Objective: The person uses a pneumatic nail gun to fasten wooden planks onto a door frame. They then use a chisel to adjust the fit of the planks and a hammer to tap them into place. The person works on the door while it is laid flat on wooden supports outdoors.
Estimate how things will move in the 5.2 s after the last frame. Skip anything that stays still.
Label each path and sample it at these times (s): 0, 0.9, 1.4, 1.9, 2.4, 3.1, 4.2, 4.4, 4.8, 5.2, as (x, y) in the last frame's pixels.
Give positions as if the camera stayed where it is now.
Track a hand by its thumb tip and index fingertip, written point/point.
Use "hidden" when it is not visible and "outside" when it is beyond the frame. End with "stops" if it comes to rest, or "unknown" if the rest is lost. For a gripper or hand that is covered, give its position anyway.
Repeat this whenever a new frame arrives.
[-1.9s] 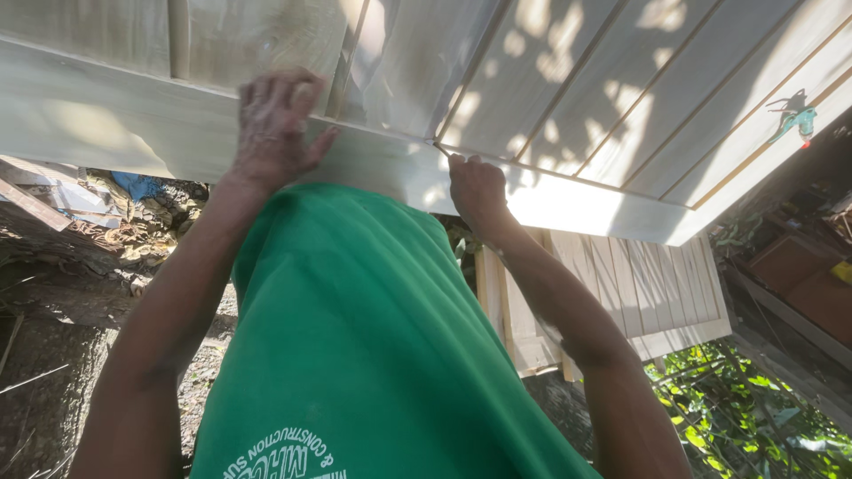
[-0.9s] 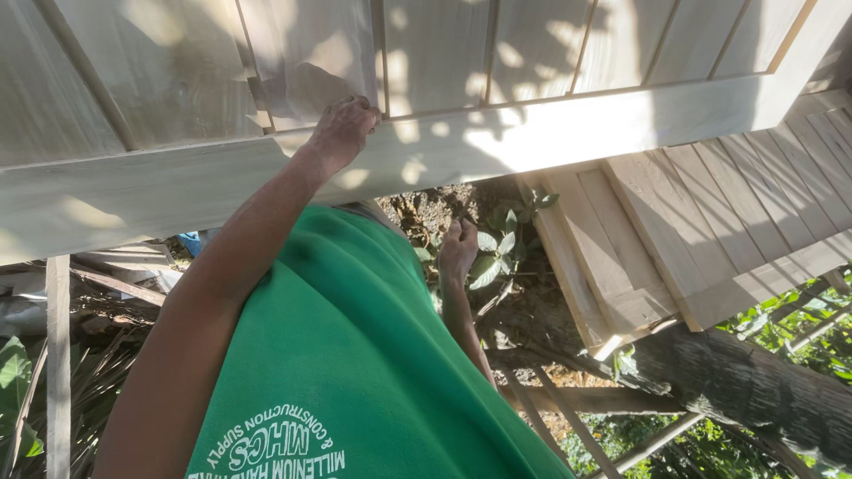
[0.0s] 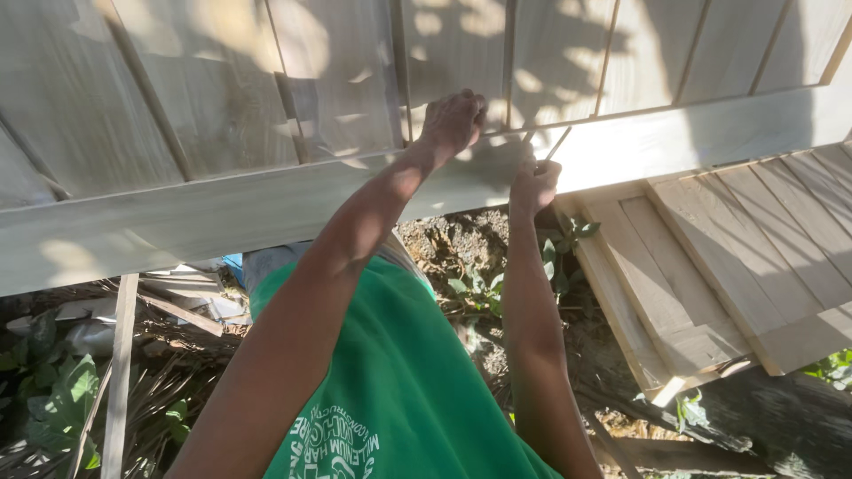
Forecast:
left hand: (475, 115)/(476, 120) (512, 105)/(506, 96) (505, 96)/(503, 95) (504, 95)/(502, 93) (509, 99)/(505, 99) (503, 85)/(500, 85) (519, 96)/(511, 95) (520, 93)/(512, 98) (515, 188)/(508, 184) (510, 166)/(517, 123)
right hand: (537, 160)/(540, 169) (546, 153)/(539, 165) (542, 154)/(535, 167) (542, 155)/(535, 168) (542, 153)/(535, 168) (540, 157)/(533, 170) (546, 149)/(541, 163) stops

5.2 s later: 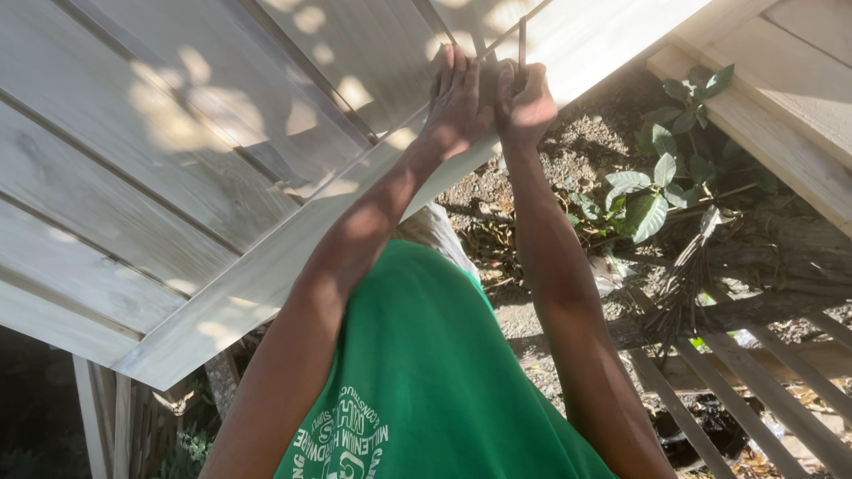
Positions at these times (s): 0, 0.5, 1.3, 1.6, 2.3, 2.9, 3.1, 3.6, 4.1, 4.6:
thin chisel with dark handle: (520, 61) (541, 45) (284, 217) (229, 248) (256, 267) (345, 261) (391, 250) (592, 205) (693, 108) outside
left hand: (488, 107)/(470, 56) (430, 139)/(406, 92) (229, 306)/(178, 321) (214, 311)/(163, 326) (185, 341)/(141, 362) (258, 309)/(215, 287) (284, 281)/(234, 258) (361, 202)/(301, 188) (359, 181)/(300, 177) (541, 43)/(506, 5)
right hand: (508, 63)/(518, 80) (524, 50)/(537, 66) (281, 227)/(281, 207) (233, 258)/(235, 246) (258, 277)/(264, 267) (344, 272)/(350, 265) (390, 259)/(394, 266) (597, 203)/(589, 202) (684, 117)/(686, 97) outside

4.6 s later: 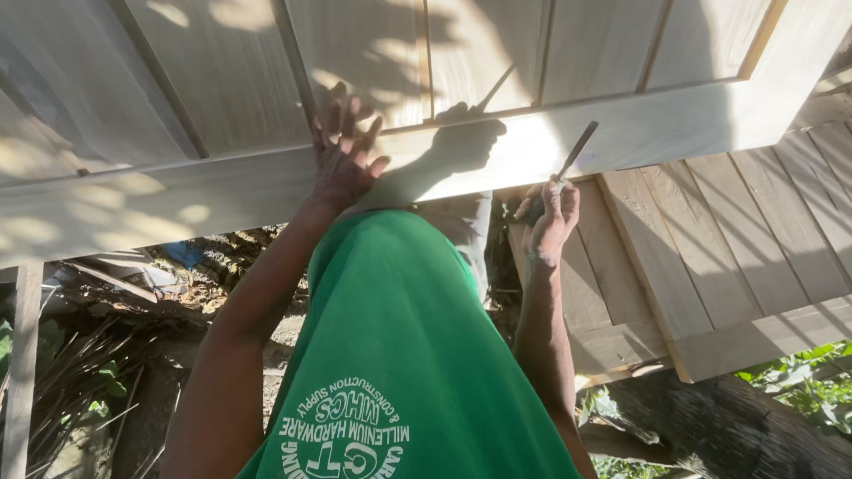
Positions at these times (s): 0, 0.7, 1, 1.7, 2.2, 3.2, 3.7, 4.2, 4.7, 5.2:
thin chisel with dark handle: (559, 173) (507, 66) (458, 50) (437, 66) (439, 80) (591, 27) (567, 51) (648, 155) (721, 249) (654, 280)
left hand: (382, 164)/(368, 121) (451, 143)/(430, 127) (461, 134)/(435, 111) (445, 138)/(413, 102) (447, 141)/(425, 109) (457, 147)/(448, 100) (455, 135)/(439, 109) (515, 136)/(513, 94) (511, 121)/(510, 110) (562, 175)/(571, 145)
right hand: (550, 183)/(552, 179) (527, 65)/(519, 52) (476, 29)/(473, 30) (447, 39)/(432, 47) (443, 62)/(431, 68) (603, 0)/(607, 3) (584, 25)/(578, 26) unknown

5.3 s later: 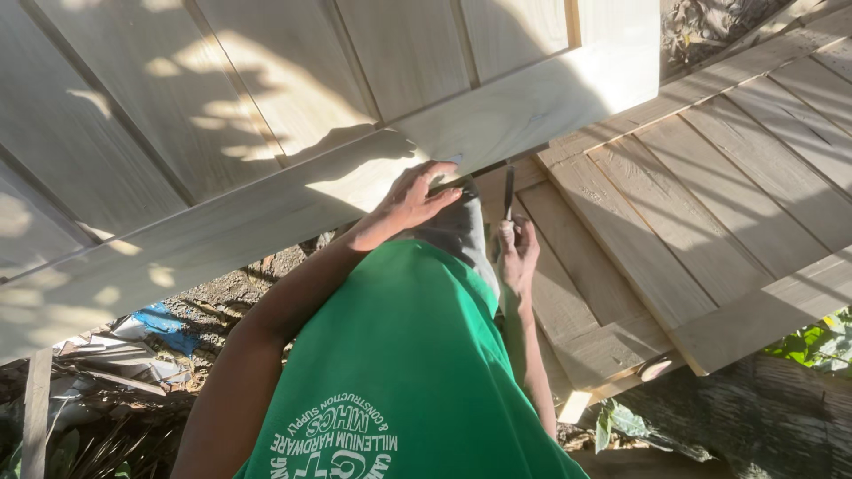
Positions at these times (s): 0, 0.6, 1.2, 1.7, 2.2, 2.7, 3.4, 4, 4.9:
thin chisel with dark handle: (507, 213) (383, 178) (354, 170) (341, 157) (309, 163) (159, 239) (130, 257) (69, 284) outside
teal air gun with orange coiled hose: hidden outside outside outside (332, 30) (174, 205) (78, 234) (26, 239) outside
left hand: (450, 190)/(446, 166) (394, 164)/(393, 165) (360, 154)/(358, 158) (353, 135)/(351, 141) (308, 146)/(308, 144) (155, 226)/(153, 223) (129, 249)/(113, 246) (71, 279)/(52, 275) outside
right hand: (504, 224)/(504, 219) outside outside outside (349, 51)/(376, 10) (199, 215)/(216, 189) (99, 252)/(124, 218) (48, 255)/(67, 231) outside

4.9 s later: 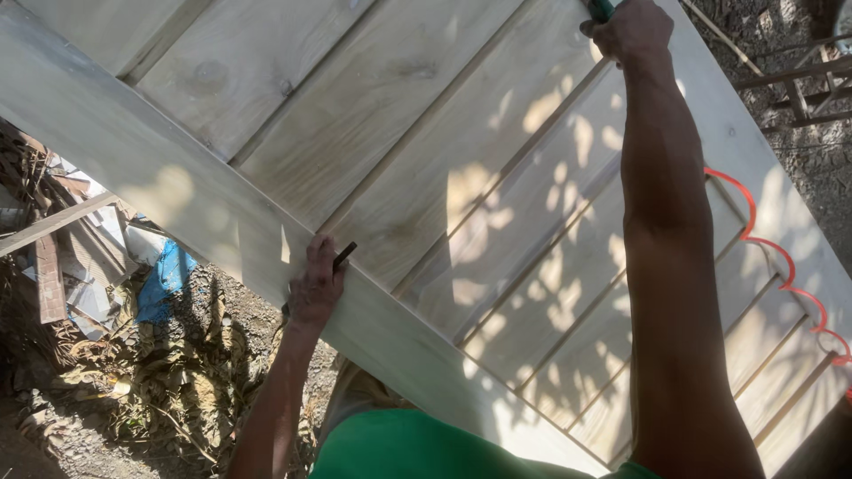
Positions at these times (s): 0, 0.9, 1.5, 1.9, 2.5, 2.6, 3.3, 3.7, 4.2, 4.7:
thin chisel with dark handle: (333, 263) (260, 172) (229, 168) (223, 160) (351, 242) (404, 284) (555, 449) (581, 447) (607, 471) (632, 468)
teal air gun with orange coiled hose: (600, 11) (357, 126) (272, 45) outside (650, 384) (741, 398) outside outside outside outside
left hand: (345, 262)/(329, 239) (268, 179)/(257, 165) (246, 166)/(234, 155) (239, 163)/(225, 158) (365, 248)/(372, 238) (411, 281)/(422, 278) (566, 457)/(570, 449) (581, 463)/(607, 449) outside/(636, 473) outside/(632, 466)
right hand: (584, 32)/(614, 37) (350, 143)/(380, 152) (272, 61)/(308, 71) outside (643, 395)/(662, 415) (697, 379)/(711, 400) outside outside outside outside

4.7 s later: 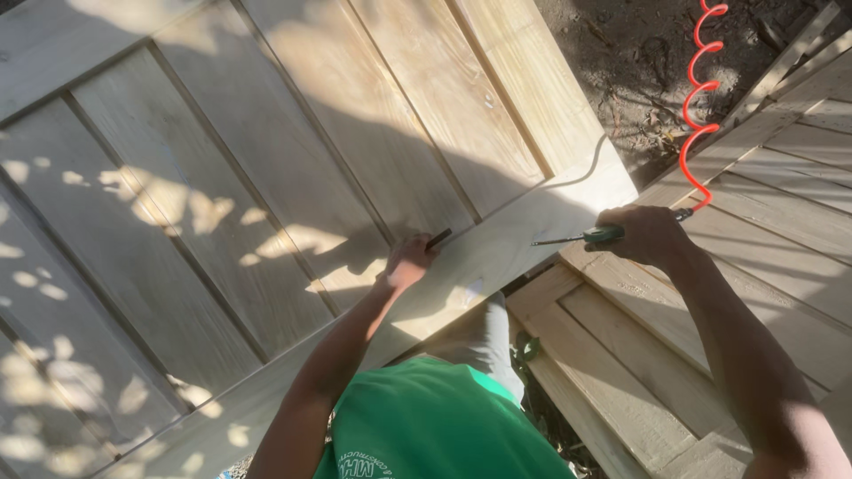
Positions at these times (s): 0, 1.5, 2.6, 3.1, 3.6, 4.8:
thin chisel with dark handle: (426, 247) (434, 12) (416, 4) (437, 50) (461, 100) (622, 210)
teal air gun with orange coiled hose: (604, 236) outside outside outside (593, 155) (704, 262)
left hand: (439, 246)/(432, 241) (460, 24)/outside outside unknown
right hand: (594, 240)/(610, 227) outside outside outside (599, 155)/(611, 138) (709, 257)/(706, 253)

